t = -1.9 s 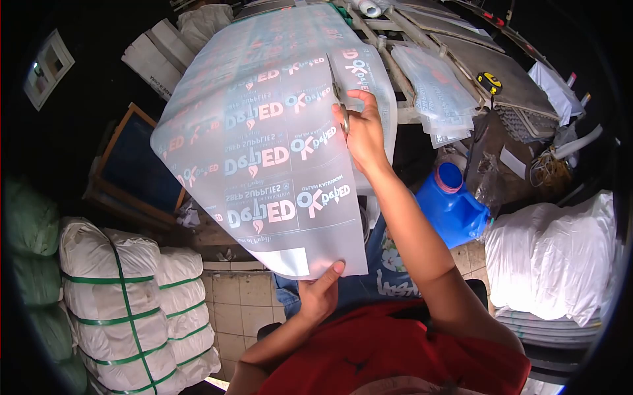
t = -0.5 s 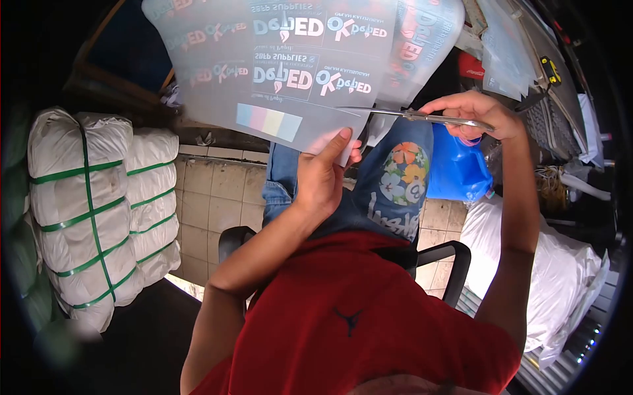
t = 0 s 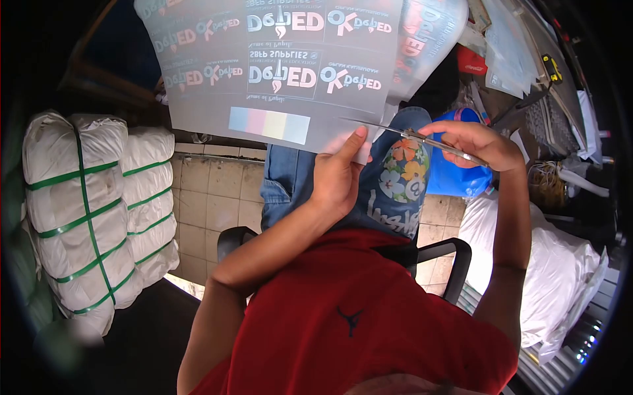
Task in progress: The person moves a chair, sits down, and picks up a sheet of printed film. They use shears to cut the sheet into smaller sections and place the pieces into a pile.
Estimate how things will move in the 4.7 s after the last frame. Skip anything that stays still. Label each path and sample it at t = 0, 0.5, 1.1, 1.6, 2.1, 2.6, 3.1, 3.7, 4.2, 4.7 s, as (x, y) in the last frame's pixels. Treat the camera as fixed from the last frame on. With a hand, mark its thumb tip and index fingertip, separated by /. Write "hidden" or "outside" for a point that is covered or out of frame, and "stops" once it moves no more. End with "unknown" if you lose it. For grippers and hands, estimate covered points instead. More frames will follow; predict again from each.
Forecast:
metal shears: (413, 135) (414, 130) (406, 130) (368, 121) (332, 117) (297, 116) (241, 110) (214, 115) (180, 115) (302, 46)
large printed film sheet: (292, 54) (293, 54) (292, 57) (290, 58) (297, 48) (293, 43) (299, 29) (276, 25) (304, 14) (304, 14)
film strip with color bars: hidden hidden hidden hidden (293, 133) (291, 138) (304, 138) (306, 137) (335, 140) (338, 160)
left hand: (360, 127)/(366, 134) (363, 132)/(367, 137) (364, 137)/(366, 139) (363, 140)/(366, 143) (371, 146)/(371, 141) (372, 150)/(370, 140) (384, 164)/(386, 155) (388, 159)/(395, 163) (409, 176)/(414, 171) (352, 153)/(356, 145)
right hand: (452, 153)/(423, 128) (459, 142)/(423, 125) (445, 154)/(415, 123) (409, 139)/(374, 116) (373, 134)/(344, 117) (330, 130)/(305, 112) (265, 115)/(248, 104) (231, 124)/(219, 109) (193, 123)/(181, 113) (357, 78)/(307, 39)

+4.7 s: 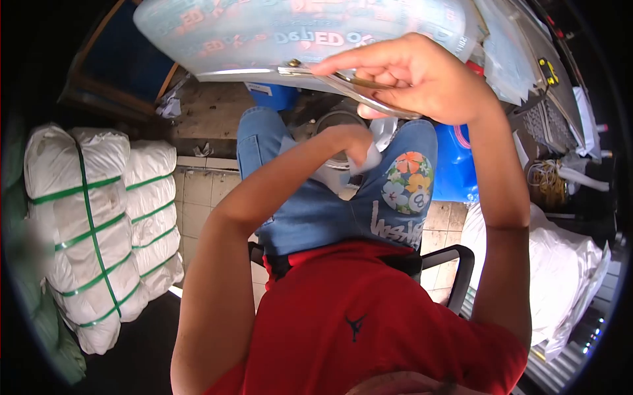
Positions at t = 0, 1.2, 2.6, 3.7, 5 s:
metal shears: (312, 71) (495, 144) (441, 106) (444, 101) (412, 95)
large printed film sheet: (307, 30) (315, 27) (304, 63) (306, 51) (303, 59)
film strip with color bars: (341, 173) (229, 209) stops
left hand: (356, 167)/(359, 158) (337, 63)/(344, 75) (353, 146)/(346, 131) (350, 144)/(353, 137) (349, 145)/(351, 140)
right hand: (365, 103)/(316, 64) (524, 200)/(505, 138) (486, 129)/(447, 98) (498, 112)/(452, 98) (451, 98)/(420, 89)

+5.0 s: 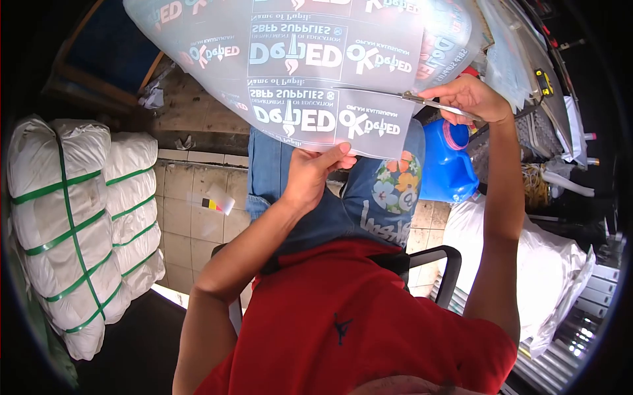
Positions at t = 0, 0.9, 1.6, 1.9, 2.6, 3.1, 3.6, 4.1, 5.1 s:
metal shears: (413, 97) (381, 93) (363, 95) (361, 94) (348, 101) (346, 96) (351, 107) (327, 102) (292, 99)
large printed film sheet: (302, 51) (296, 47) (283, 54) (281, 56) (269, 56) (267, 55) (265, 54) (260, 52) (269, 37)
left hand: (345, 144)/(346, 139) (343, 151)/(345, 144) (282, 142)/(285, 139) (279, 140)/(283, 139) (273, 142)/(279, 147) unknown
right hand: (456, 104)/(421, 90) (438, 92)/(394, 88) (427, 89)/(374, 89) (419, 90)/(375, 89) (408, 95)/(362, 96) (404, 87)/(362, 90) (393, 98)/(351, 100) (374, 91)/(334, 92) (333, 93)/(298, 88)

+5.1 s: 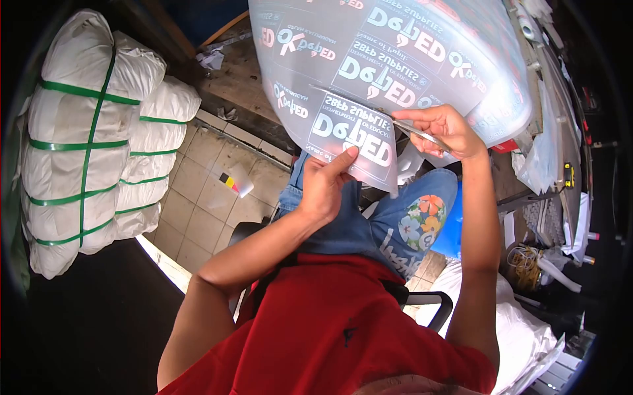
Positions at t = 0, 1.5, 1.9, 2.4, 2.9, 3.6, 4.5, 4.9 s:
metal shears: (393, 119) (306, 81) (296, 74) (284, 64) (271, 63) (268, 71) (259, 72) (249, 68)
large printed film sheet: (391, 59) (390, 38) (384, 32) (384, 20) (384, 28) (381, 27) stops
film strip with printed logos: (331, 128) (315, 123) (309, 115) (268, 108) (265, 112) (265, 112) (262, 113) (260, 115)
left hand: (352, 147)/(355, 139) (358, 150)/(357, 146) (355, 150)/(355, 134) (231, 89)/(181, 93) (235, 89)/(218, 73) (235, 89)/(216, 75) stops
right hand: (432, 130)/(396, 112) (335, 96)/(318, 78) (329, 81)/(310, 68) (326, 61)/(305, 57) (308, 59)/(288, 55) (302, 81)/(284, 65) (288, 73)/(271, 63) (277, 69)/(262, 60)

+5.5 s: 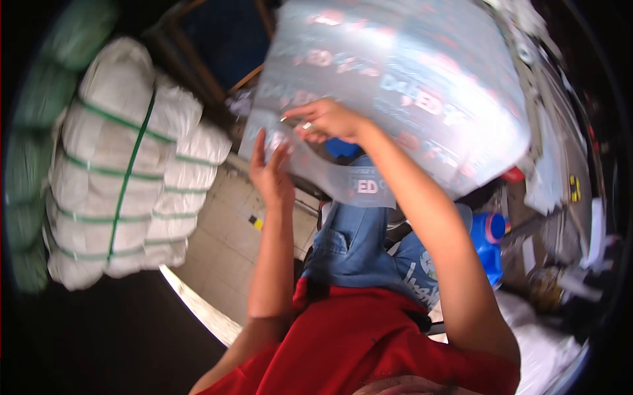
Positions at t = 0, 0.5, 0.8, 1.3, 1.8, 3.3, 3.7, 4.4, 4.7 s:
metal shears: (291, 121) (493, 101) (581, 175) (592, 232) (560, 231) (514, 188) (500, 170) (497, 170) (492, 171)
film strip with printed logos: (316, 168) (462, 166) (579, 194) (569, 176) (550, 169) stops
left hand: (284, 144)/(264, 127) (437, 191)/(443, 127) (559, 154)/(572, 131) (586, 131)/(592, 121) (522, 151)/(516, 157) (420, 174)/(422, 176) (416, 175)/(417, 177) stops
right hand: (299, 127)/(285, 115) (492, 159)/(491, 141) (564, 207)/(575, 184) (577, 250)/(585, 240) (552, 272)/(560, 228) (539, 221)/(519, 187) (533, 194)/(509, 170) (529, 192)/(505, 169) (519, 192)/(501, 171)

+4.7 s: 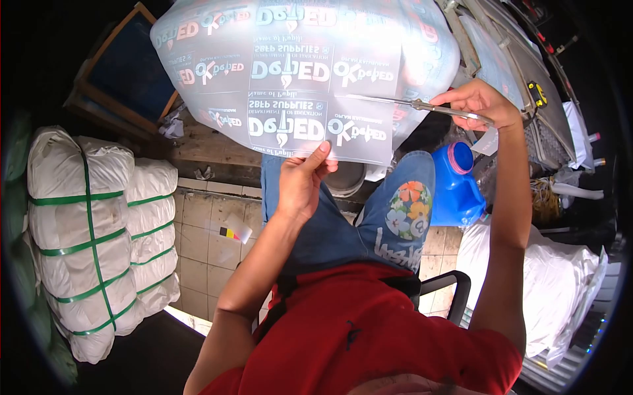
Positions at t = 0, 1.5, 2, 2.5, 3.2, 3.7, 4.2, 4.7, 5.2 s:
metal shears: (420, 105) (424, 122) (416, 119) (402, 115) (382, 110) (359, 105) (358, 106) (352, 108) (329, 103)
large printed film sheet: (297, 59) (305, 59) (295, 69) (287, 70) (287, 63) (262, 79) (248, 89) (243, 93) (232, 95)
left hand: (324, 141)/(329, 146) (320, 143)/(326, 145) (329, 150)/(327, 147) (329, 150)/(326, 146) (327, 152)/(324, 145) (324, 153)/(320, 148) (325, 152)/(320, 145) (324, 153)/(318, 141) (322, 157)/(317, 142)
right hand: (464, 120)/(434, 101) (472, 137)/(431, 115) (463, 128)/(427, 117) (450, 119)/(413, 112) (425, 105)/(384, 105) (405, 98)/(369, 99) (391, 102)/(358, 101) (381, 105)/(349, 102) (379, 94)/(342, 95)

